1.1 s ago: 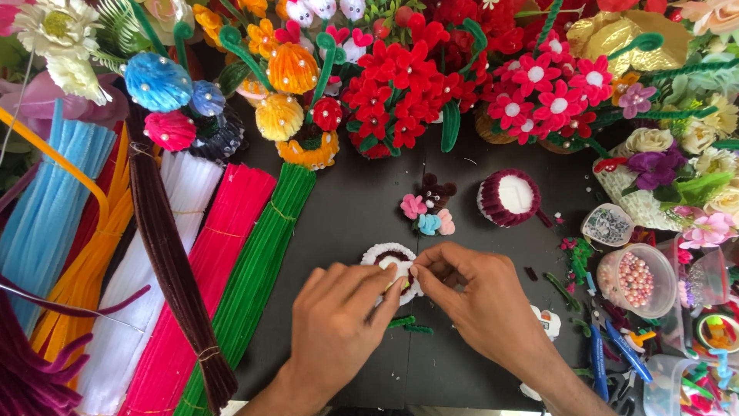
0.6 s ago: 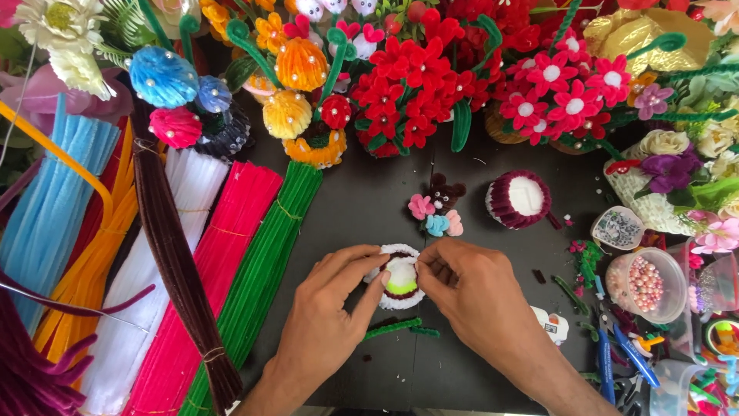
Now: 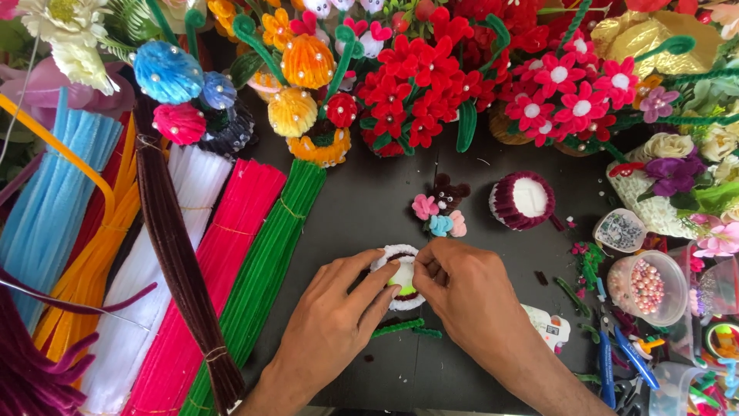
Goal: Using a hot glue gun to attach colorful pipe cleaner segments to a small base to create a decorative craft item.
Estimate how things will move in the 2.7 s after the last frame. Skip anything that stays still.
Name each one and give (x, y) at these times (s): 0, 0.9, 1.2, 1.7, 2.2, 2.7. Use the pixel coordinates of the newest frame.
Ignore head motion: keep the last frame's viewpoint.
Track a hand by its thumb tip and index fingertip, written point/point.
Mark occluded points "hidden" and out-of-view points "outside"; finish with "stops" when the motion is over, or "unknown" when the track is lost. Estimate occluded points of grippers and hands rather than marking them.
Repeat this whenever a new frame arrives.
right hand: (418, 269)/(421, 277) (410, 271)/(410, 276) (412, 269)/(410, 276) (435, 286)/(418, 277) (433, 291)/(421, 288) (445, 292)/(424, 289)

